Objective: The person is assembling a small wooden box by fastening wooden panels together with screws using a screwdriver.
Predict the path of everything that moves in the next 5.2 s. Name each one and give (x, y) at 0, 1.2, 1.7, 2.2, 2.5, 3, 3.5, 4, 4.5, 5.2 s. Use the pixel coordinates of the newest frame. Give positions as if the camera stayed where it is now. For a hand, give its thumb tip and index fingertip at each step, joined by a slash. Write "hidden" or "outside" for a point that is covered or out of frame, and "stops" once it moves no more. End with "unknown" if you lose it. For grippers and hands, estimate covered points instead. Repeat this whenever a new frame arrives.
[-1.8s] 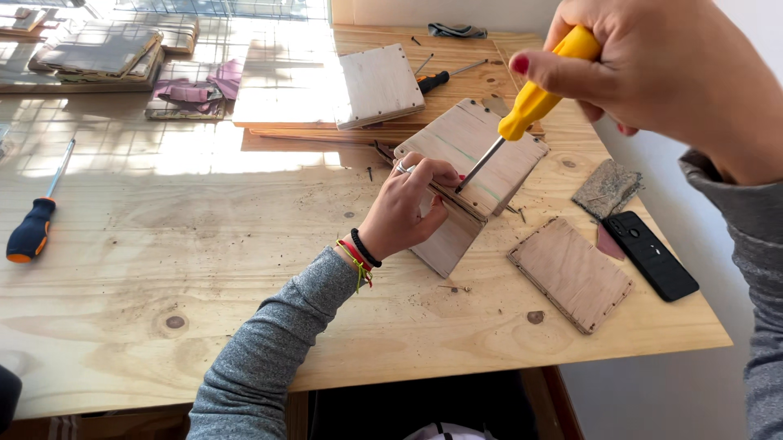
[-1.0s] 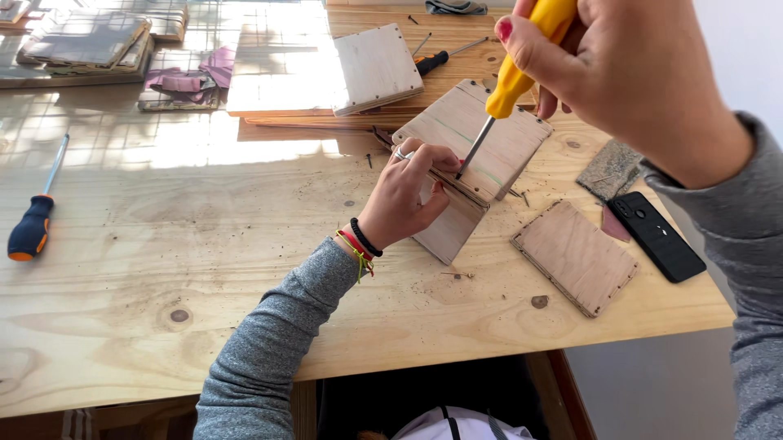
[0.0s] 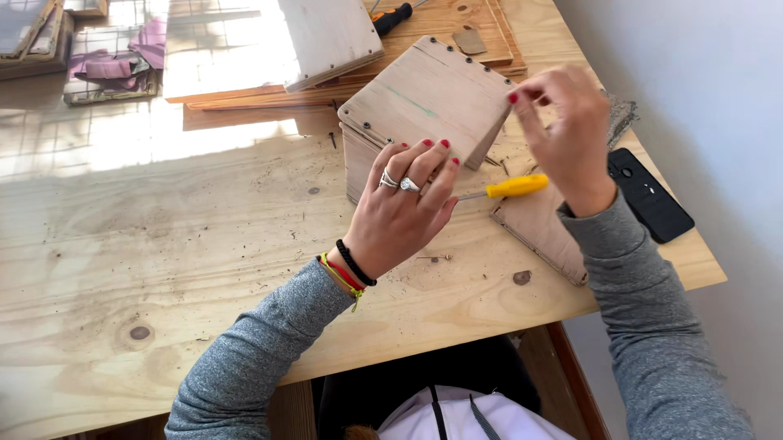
yellow-handled screwdriver: (499, 189) (499, 189) (499, 189) (499, 189) (499, 189) (499, 189) (488, 180) (596, 154) (567, 40) (480, 54)
partly assembled wooden box: (418, 126) (420, 130) (420, 130) (429, 126) (430, 128) (432, 134) (430, 133) (429, 135) (432, 141) (430, 142)
small dark screw: hidden (487, 156) (496, 128) (423, 154) (426, 157) (429, 161) (430, 160) (432, 163) (438, 172) (424, 178)
left hand: (453, 194)/(454, 162) (446, 250)/(455, 256) (434, 229)/(430, 225) (417, 122)/(410, 137) (418, 123)/(406, 143) (416, 122)/(402, 144) (431, 164)/(422, 164) (432, 164)/(429, 163) (440, 175)/(430, 172) (429, 168)/(428, 173)
right hand: (509, 92)/(518, 97) (486, 159)/(496, 155) (504, 126)/(508, 107) (432, 167)/(431, 172) (435, 163)/(437, 172) (521, 140)/(515, 125) (498, 186)/(485, 177) (631, 161)/(620, 127) outside (515, 3)/outside

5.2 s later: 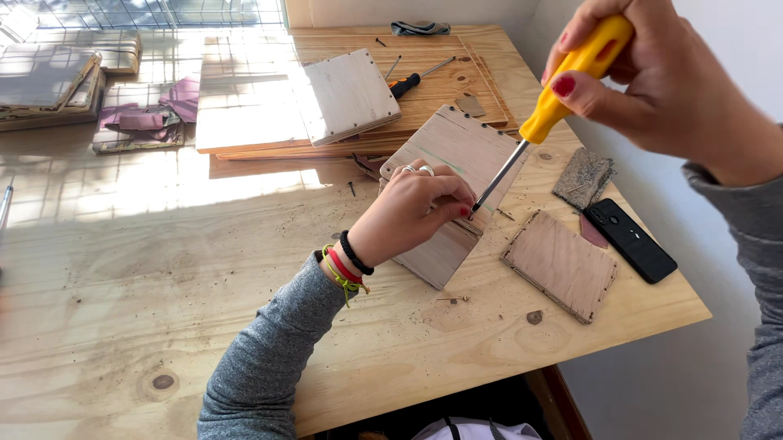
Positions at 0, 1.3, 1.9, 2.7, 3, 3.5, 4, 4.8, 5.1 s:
yellow-handled screwdriver: (543, 119) (521, 138) (536, 142) (532, 138) (519, 138) (524, 137) (515, 132) (527, 136) (538, 138)
left hand: (468, 206)/(465, 210) (471, 213)/(471, 211) (467, 220)/(472, 207) stops
right hand: (558, 83)/(572, 45) (533, 97)/(486, 97) (547, 106)/(503, 96) (480, 86)/(564, 98) (512, 119)/(480, 101) (510, 98)/(498, 80) (472, 79)/(528, 81) (513, 92)/(512, 94) (502, 99)/(558, 102)

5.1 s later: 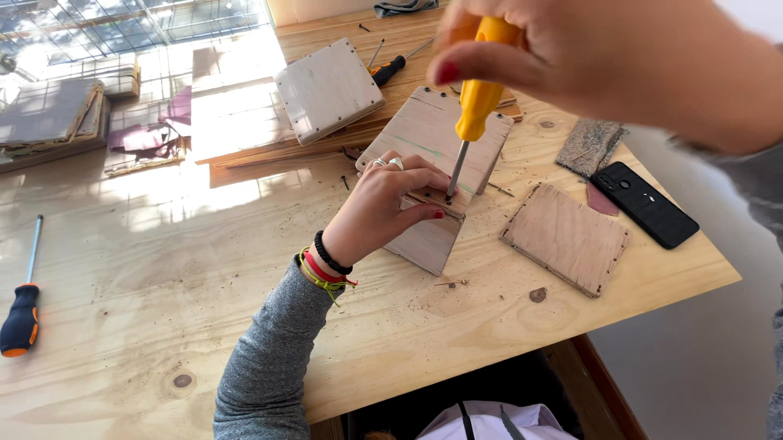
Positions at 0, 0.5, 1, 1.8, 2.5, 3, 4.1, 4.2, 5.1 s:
yellow-handled screwdriver: (472, 119) (446, 111) (453, 119) (442, 154) (582, 62) (573, 176) (542, 153) (533, 141) (498, 164)
partly assembled wooden box: (433, 167) (433, 167) (431, 168) (427, 171) (432, 182) (434, 174) (416, 171) stops
small dark screw: (448, 200) (447, 201) (449, 202) (446, 201) (473, 166) stops
left hand: (445, 210)/(449, 195) (442, 211)/(448, 197) (441, 210)/(446, 195) (444, 212)/(445, 196) (403, 175)/(416, 160) (388, 147)/(397, 153) (372, 189)/(392, 194) (375, 198)/(392, 202) (403, 210)/(399, 218)
right hand: (443, 79)/(507, 73) (403, 73)/(446, 61) (427, 69)/(461, 67) (442, 130)/(417, 113) outside (530, 126)/(519, 135) (561, 119)/(542, 132) (562, 120)/(546, 132) (489, 145)/(478, 142)

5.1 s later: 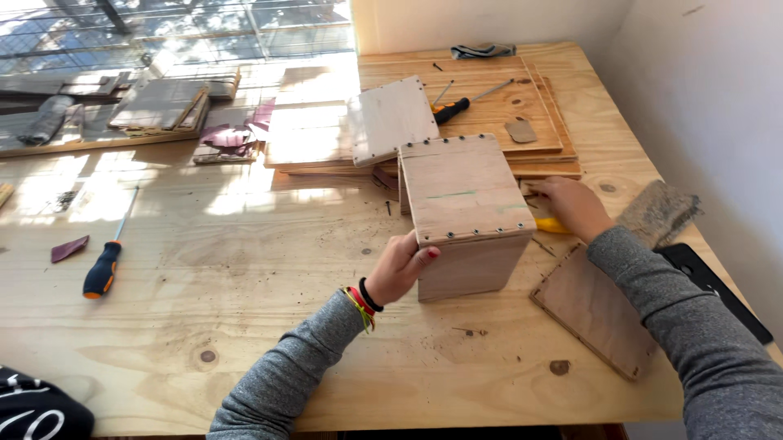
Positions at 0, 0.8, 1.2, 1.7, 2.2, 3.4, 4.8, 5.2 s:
yellow-handled screwdriver: (543, 225) (543, 225) (543, 225) (543, 225) (543, 225) (543, 225) (541, 222) (575, 200)
partly assembled wooden box: (464, 214) (467, 205) (462, 202) (458, 197) (451, 206) (445, 205) (458, 213) (463, 213)
small dark screw: hidden hidden hidden (530, 176) (455, 221) (422, 233) (439, 226) (439, 226)
left hand: (439, 247)/(434, 253) (455, 277)/(439, 271) (458, 269)/(441, 271) (452, 268)/(436, 268) (442, 255)/(438, 246) (441, 246)/(426, 249) (432, 225)/(438, 224) (435, 223)/(435, 219)
right hand: (543, 197)/(532, 192) (529, 179)/(527, 176) (525, 190)/(521, 186) (537, 176)/(533, 171) (454, 206)/(455, 196) (424, 226)/(433, 233) (567, 235)/(564, 212) (602, 211)/(595, 194)

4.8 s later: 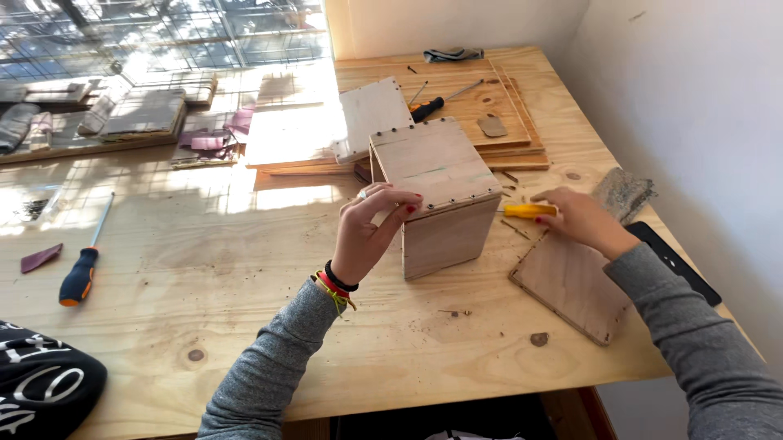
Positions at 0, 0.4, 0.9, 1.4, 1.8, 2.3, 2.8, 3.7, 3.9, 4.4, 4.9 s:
yellow-handled screwdriver: (514, 210) (543, 187) (543, 104) (452, 104) (444, 105) (415, 111) (423, 114) (436, 118) (428, 122) (433, 131) (431, 118)
small dark screw: (418, 205) (418, 207) (418, 208) (407, 208) (408, 209) (404, 209) (402, 215) stops
left hand: (411, 205)/(417, 203) (414, 204)/(414, 201) (418, 207)/(418, 187) (415, 209)/(405, 187) (415, 210)/(404, 188) (412, 208)/(407, 198) (412, 188)/(419, 178) (395, 174)/(439, 202) (388, 173)/(439, 206) (371, 180)/(437, 176) (393, 180)/(431, 160)
right hand: (538, 219)/(534, 198) (567, 193)/(560, 179) (589, 63)/(604, 9) (447, 59)/(453, 23) (436, 67)/(431, 30) (394, 75)/(376, 28) (388, 68)/(428, 62) (405, 56)/(458, 59) (409, 77)/(399, 60) (404, 91)/(436, 81) (409, 38)/(410, 47)

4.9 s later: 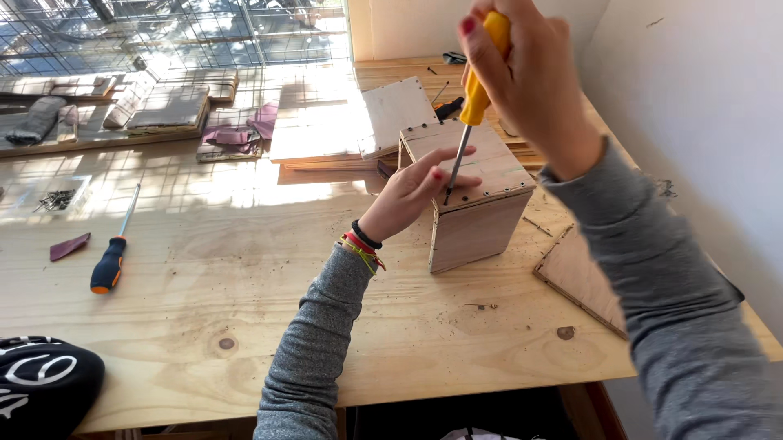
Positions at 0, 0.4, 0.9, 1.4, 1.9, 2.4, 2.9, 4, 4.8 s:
yellow-handled screwdriver: (473, 108) (466, 126) (507, 124) (584, 308) (568, 359) (570, 368) (559, 379) (555, 367) (557, 361)
partly assembled wooden box: (469, 189) (464, 190) (464, 188) (443, 188) (440, 204) (452, 215) stops
small dark screw: (447, 198) (443, 202) (454, 202) (471, 274) (470, 298) (484, 311) (481, 314) (474, 312) (474, 309)
left hand: (437, 166)/(468, 150) (456, 220)/(424, 205) (467, 219)/(461, 210) (447, 262)/(447, 255) (445, 281)/(437, 288) (457, 297)/(461, 300) (452, 302)/(455, 303) (453, 300)/(455, 303) (463, 292)/(458, 297)
right hand: (471, 26)/(467, 36) (488, 98)/(456, 85) (513, 105)/(526, 83) (636, 321)/(594, 302) (585, 378)/(567, 366) (576, 392)/(577, 362) (563, 395)/(565, 376) (568, 370)/(567, 375) (563, 372)/(562, 368)

